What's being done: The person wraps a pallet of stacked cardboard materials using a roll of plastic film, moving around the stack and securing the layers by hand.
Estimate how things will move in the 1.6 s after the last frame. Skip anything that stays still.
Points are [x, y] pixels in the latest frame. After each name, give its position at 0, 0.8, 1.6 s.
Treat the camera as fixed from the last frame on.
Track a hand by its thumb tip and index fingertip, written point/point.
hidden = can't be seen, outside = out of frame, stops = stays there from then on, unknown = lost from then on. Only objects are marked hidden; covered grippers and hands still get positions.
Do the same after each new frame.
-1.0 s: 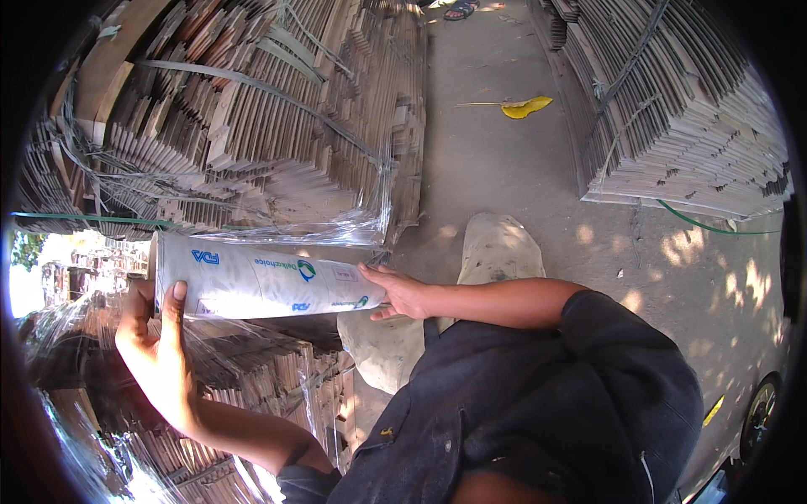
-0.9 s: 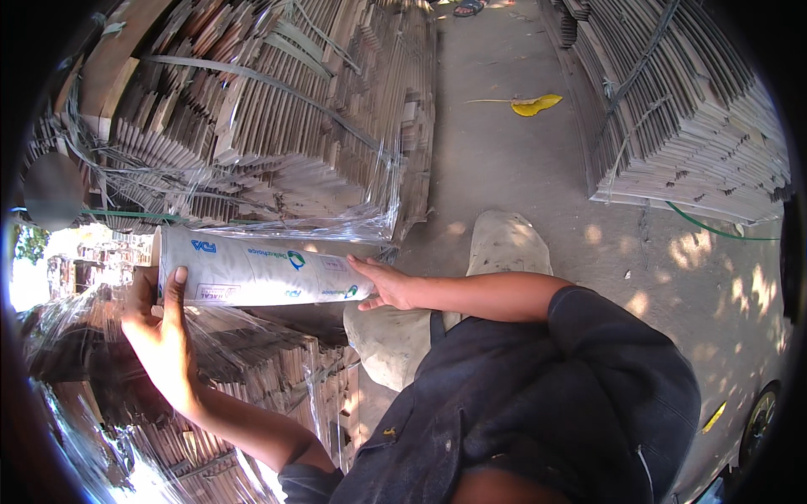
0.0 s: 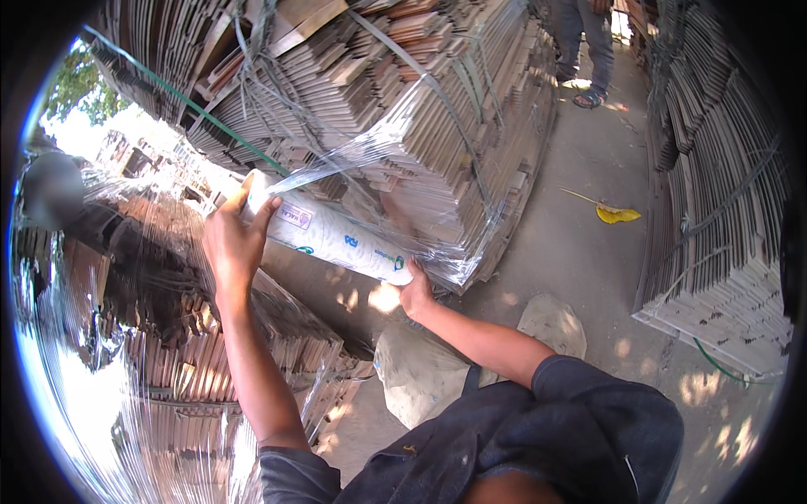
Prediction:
roll of plastic stretch film: [328, 234] [293, 241] [280, 253]
left hand: [275, 202]/[250, 189] [260, 241]/[235, 207] [267, 231]/[242, 238]
right hand: [409, 254]/[399, 252] [361, 257]/[363, 258] [297, 280]/[317, 229]

